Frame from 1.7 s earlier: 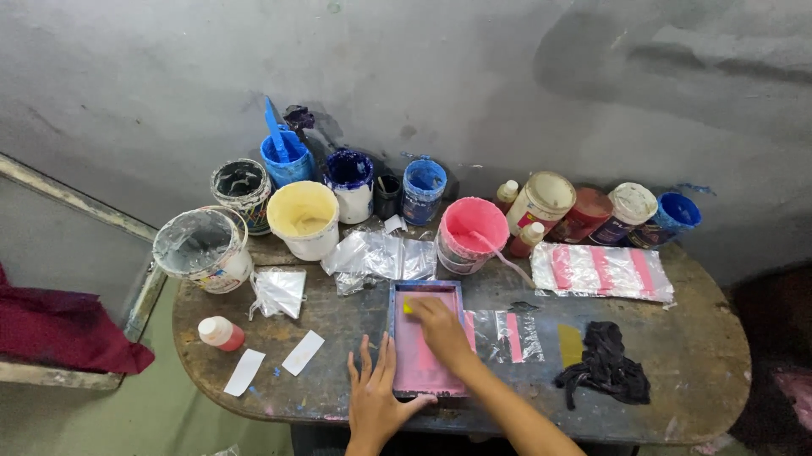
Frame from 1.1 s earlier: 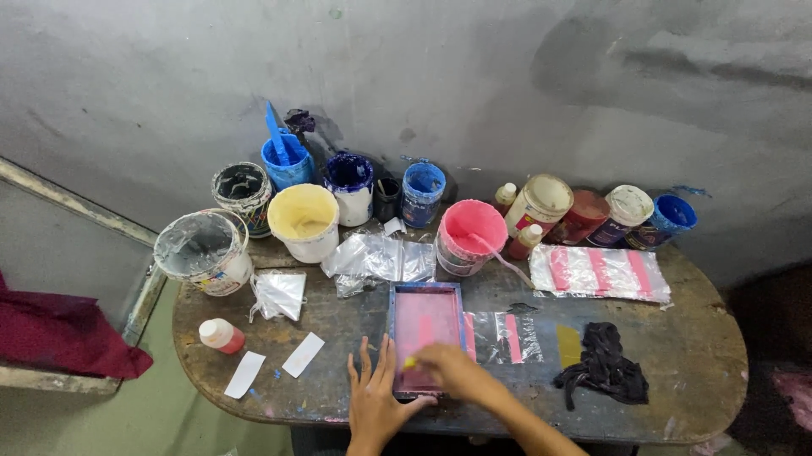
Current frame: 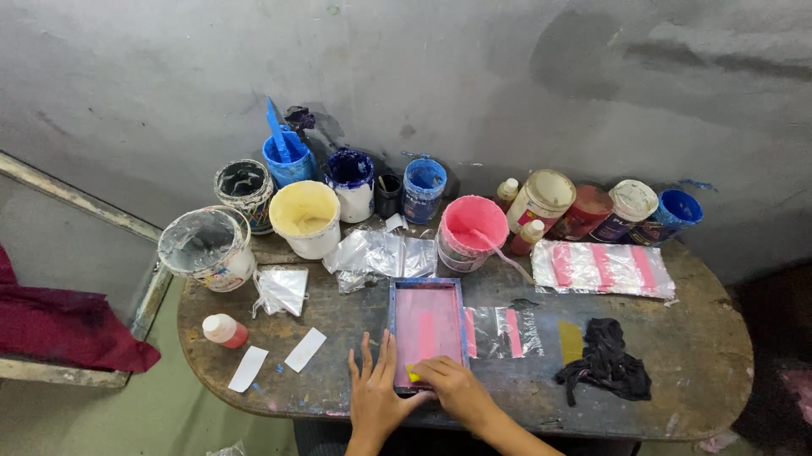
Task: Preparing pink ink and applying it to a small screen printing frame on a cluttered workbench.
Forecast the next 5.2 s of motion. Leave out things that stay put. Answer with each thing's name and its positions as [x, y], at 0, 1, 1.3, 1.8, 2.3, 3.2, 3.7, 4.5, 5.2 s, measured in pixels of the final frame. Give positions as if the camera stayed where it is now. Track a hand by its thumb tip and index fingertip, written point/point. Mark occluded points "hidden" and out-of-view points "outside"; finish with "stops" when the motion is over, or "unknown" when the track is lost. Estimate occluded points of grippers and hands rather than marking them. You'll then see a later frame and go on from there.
small yellow squeegee: [414, 372] [402, 335] [403, 372] [404, 386] [420, 292] [421, 377] [444, 294] [436, 314] [434, 381]
left hand: [435, 393]/[389, 337] [436, 397]/[385, 334] [431, 389]/[385, 334] [431, 390]/[387, 335] [436, 394]/[387, 335] [435, 395]/[387, 336] [402, 322]/[386, 296] [394, 306]/[392, 280] [395, 307]/[392, 280]
right hand: [413, 392]/[413, 373] [417, 348]/[401, 333] [411, 378]/[401, 368] [417, 391]/[403, 382] [423, 296]/[416, 290] [423, 386]/[419, 377] [449, 297]/[440, 290] [437, 325]/[433, 313] [447, 389]/[435, 379]

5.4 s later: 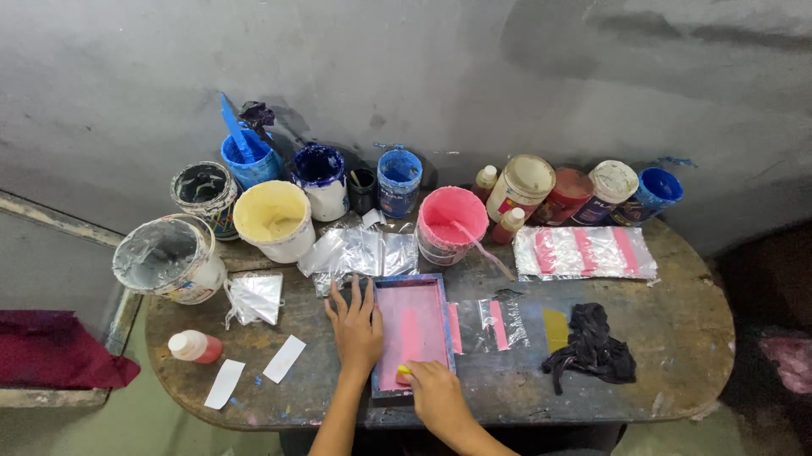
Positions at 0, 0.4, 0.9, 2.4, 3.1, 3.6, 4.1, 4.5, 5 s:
small yellow squeegee: [405, 371] [407, 307] [398, 309] [398, 334] [412, 327] [415, 308] [417, 366] [423, 314] [421, 328]
right hand: [407, 376]/[403, 370] [407, 310]/[401, 306] [411, 330]/[397, 307] [414, 356]/[399, 336] [422, 331]/[411, 325] [422, 321]/[411, 304] [432, 378]/[416, 364] [447, 323]/[424, 309] [437, 342]/[420, 325]

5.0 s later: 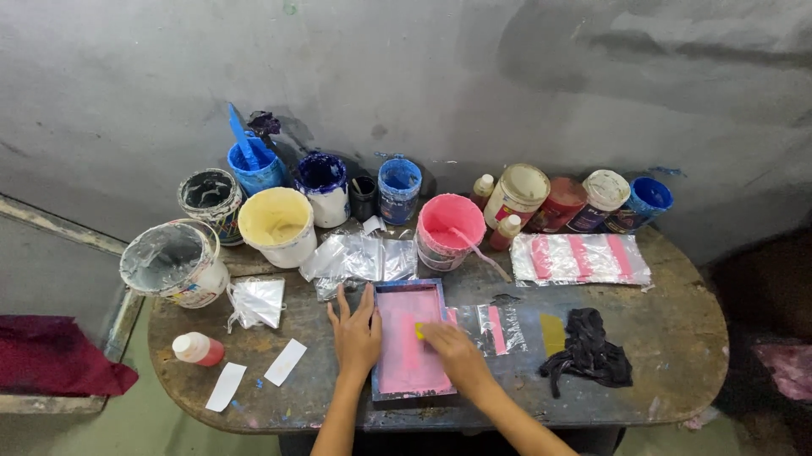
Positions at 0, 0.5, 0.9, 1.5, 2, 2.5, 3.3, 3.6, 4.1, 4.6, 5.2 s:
small yellow squeegee: [420, 332] [410, 379] [417, 310] [400, 305] [401, 383] [388, 293] [402, 324] [404, 301] [407, 379] [416, 297] [424, 375]
left hand: [375, 312]/[370, 285] [374, 311]/[370, 284] [389, 338]/[360, 300] [427, 401]/[373, 330] [425, 401]/[372, 331] [426, 401]/[368, 328] stops
right hand: [436, 346]/[419, 329] [429, 390]/[410, 378] [419, 310]/[415, 302] [406, 310]/[397, 300] [412, 392]/[400, 383] [408, 306]/[387, 292] [420, 331]/[396, 326] [416, 308]/[401, 299] [414, 392]/[403, 382] [432, 304]/[416, 296] [442, 379]/[425, 375]

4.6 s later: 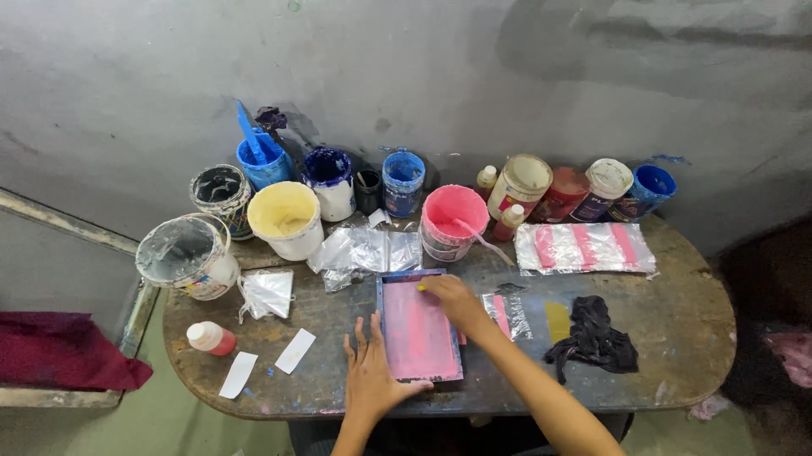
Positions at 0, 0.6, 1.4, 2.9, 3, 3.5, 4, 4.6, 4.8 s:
small yellow squeegee: [421, 288] [430, 362] [416, 300] [411, 332] [411, 354] [407, 291] [403, 367] [412, 378] [412, 378]
left hand: [434, 389]/[372, 317] [433, 384]/[372, 317] [432, 388]/[372, 319] [432, 386]/[374, 319] [432, 385]/[374, 319] [433, 388]/[373, 319] [422, 382]/[373, 319] [392, 380]/[364, 329] [364, 354]/[367, 338]
right hand: [437, 294]/[421, 287] [447, 365]/[431, 361] [422, 300]/[415, 309] [421, 345]/[408, 332] [417, 374]/[410, 354] [424, 302]/[403, 293] [411, 379]/[403, 372] [436, 381]/[435, 356] [456, 364]/[459, 339]

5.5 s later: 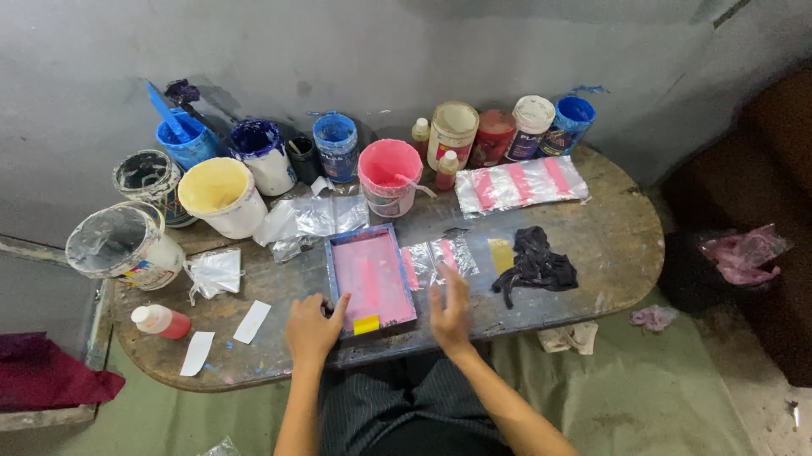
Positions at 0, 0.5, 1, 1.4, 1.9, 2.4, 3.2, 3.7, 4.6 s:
small yellow squeegee: [367, 324] [367, 324] [362, 326] [358, 328] [354, 327] [305, 338] [242, 364] stops
blue screen printing frame with pink mesh: [370, 280] [370, 280] [368, 278] [367, 279] [361, 276] [309, 285] [254, 309] [254, 302] [254, 302]
clear plastic sheet with pink stripes: [424, 263] [423, 265] [419, 265] [418, 266] [414, 268] [407, 270] stops
left hand: [350, 297]/[327, 315] [346, 295]/[328, 309] [339, 296]/[328, 311] [338, 296]/[328, 313] [332, 297]/[325, 311] [279, 307]/[272, 316] [219, 333]/[206, 341] [287, 301]/[282, 295] [344, 286]/[341, 286]
right hand: [431, 287]/[435, 267] [455, 262]/[468, 234] [457, 263]/[465, 240] [457, 263]/[467, 239] [458, 263]/[469, 240] [459, 263]/[466, 240] [462, 263]/[472, 237] [467, 261]/[473, 242] [469, 261]/[467, 258]

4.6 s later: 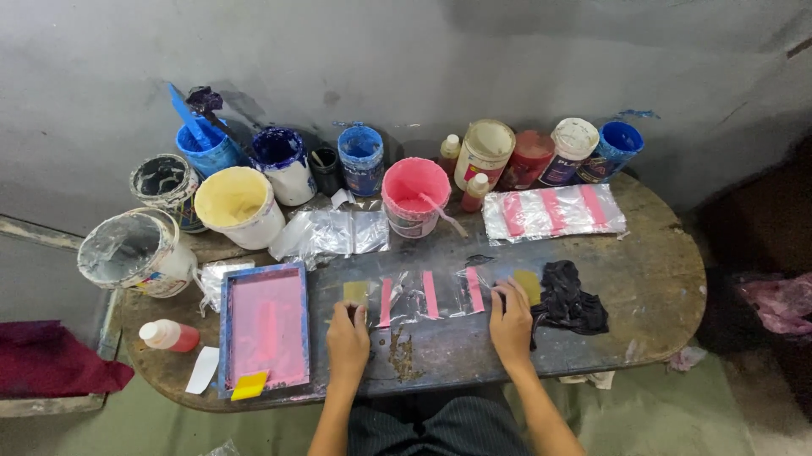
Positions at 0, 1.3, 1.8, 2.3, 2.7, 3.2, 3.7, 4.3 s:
clear plastic sheet with pink stripes: [429, 294] [442, 276] [531, 228] [556, 207] stops
black rag: [568, 300] [568, 300] [568, 300] [568, 300] [568, 300] [508, 295] [403, 315] [448, 319]
left hand: [361, 310]/[357, 309] [367, 294]/[375, 282] [468, 248]/[472, 233] [501, 226]/[501, 204] [475, 242]/[469, 230] [344, 297]/[342, 286] stops
right hand: [495, 295]/[493, 291] [513, 279]/[506, 272] [603, 232]/[598, 219] [627, 207]/[618, 193] [576, 248]/[581, 232] [469, 285]/[490, 261] [363, 351]/[356, 316] [416, 320]/[423, 289]

